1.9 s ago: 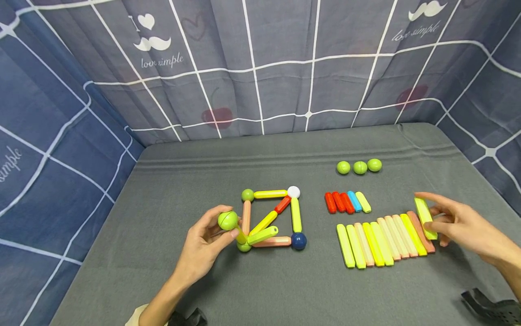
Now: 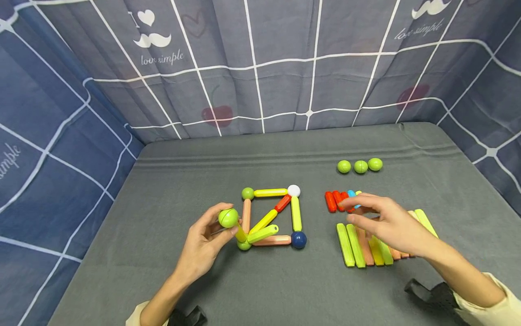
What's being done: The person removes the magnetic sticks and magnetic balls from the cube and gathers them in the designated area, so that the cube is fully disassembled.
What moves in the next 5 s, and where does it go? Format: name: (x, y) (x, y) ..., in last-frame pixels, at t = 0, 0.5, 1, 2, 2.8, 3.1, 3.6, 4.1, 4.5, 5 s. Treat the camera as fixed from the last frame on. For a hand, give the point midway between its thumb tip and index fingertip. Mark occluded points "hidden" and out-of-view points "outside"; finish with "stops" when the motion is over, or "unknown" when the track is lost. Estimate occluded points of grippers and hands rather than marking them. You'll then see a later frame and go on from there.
long light green magnetic stick: (263, 234) (263, 235) (265, 234) (275, 228) (312, 225) (330, 223) (361, 220) (381, 219) (416, 218) (439, 225)
right hand: (344, 215) (273, 233) (274, 235) (282, 229) (317, 214) (331, 207) (357, 202) (376, 203) (410, 204) (433, 212)

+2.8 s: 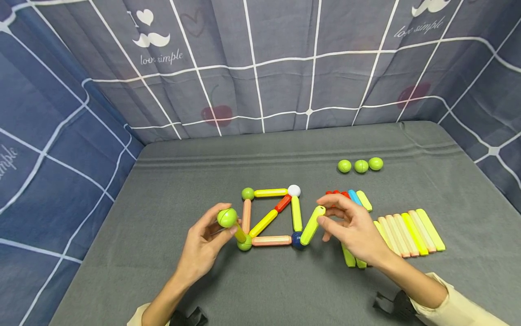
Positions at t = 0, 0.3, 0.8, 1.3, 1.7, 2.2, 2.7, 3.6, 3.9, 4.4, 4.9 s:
long light green magnetic stick: (313, 225) (331, 223) (362, 221) (382, 219) (418, 218) (441, 225) stops
left hand: (232, 220) (232, 220) (232, 220) (231, 220) (231, 219) (228, 216) (235, 228) stops
right hand: (318, 214) (332, 207) (358, 202) (376, 203) (411, 203) (434, 212) (435, 215) (374, 205) (304, 211) (225, 219) (226, 219)

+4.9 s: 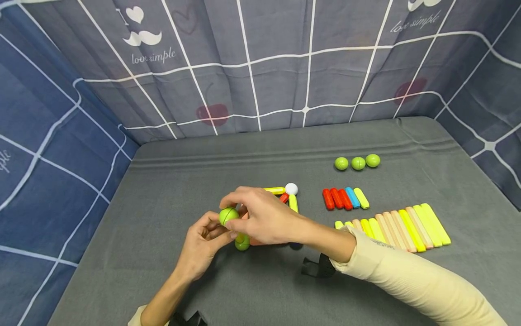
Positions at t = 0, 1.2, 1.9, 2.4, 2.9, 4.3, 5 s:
green magnetic ball: (229, 217) (323, 164) (325, 164) stops
left hand: (230, 232) (235, 234) (244, 238) (245, 239) (247, 243) (247, 246) (247, 239)
right hand: (222, 221) (320, 165) (324, 163) (326, 164) (327, 162) (227, 234) (236, 224)

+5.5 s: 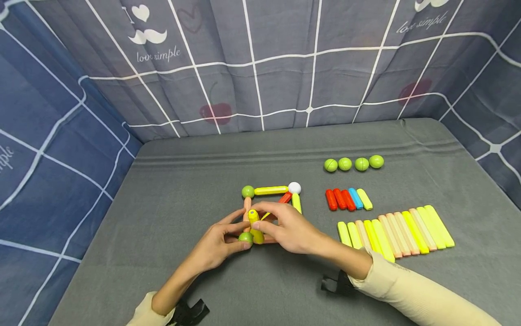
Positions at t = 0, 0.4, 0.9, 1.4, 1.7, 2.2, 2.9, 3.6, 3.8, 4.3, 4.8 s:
long yellow magnetic stick: (256, 227) (277, 226) (337, 223) (409, 220) (442, 220) (448, 223) stops
right hand: (247, 226) (269, 218) (330, 211) (405, 205) (436, 202) (447, 207) (446, 209) (360, 215) (323, 229) (295, 245) (294, 242)

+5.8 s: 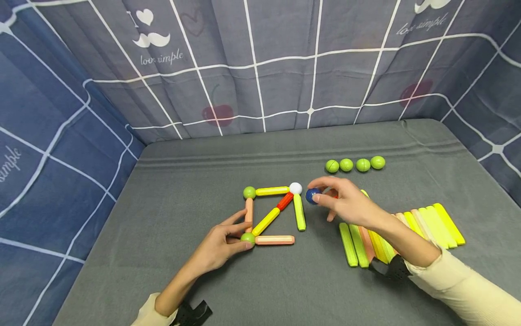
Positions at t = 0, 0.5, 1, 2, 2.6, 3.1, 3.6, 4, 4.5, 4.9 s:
dark blue magnetic ball: (313, 196) (317, 168) stops
long light green magnetic stick: (300, 212) (300, 212) (300, 212) (300, 212) (299, 213) (301, 212) (311, 217) (331, 236) (339, 239) (340, 244)
right hand: (309, 194) (314, 165) (317, 168) (306, 183) (292, 207) (294, 205) (305, 210) (323, 228) (331, 231) (334, 234)

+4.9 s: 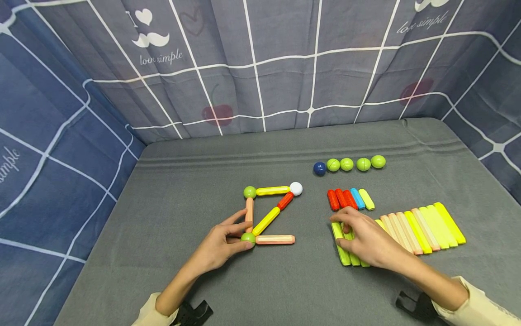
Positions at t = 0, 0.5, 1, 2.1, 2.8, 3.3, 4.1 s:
long peach magnetic stick: (275, 239) (275, 239) (275, 239) (275, 248) (284, 247) (309, 233) (347, 227)
right hand: (334, 234) (327, 231) (285, 246) (281, 254) (293, 252) (316, 236) (342, 231)

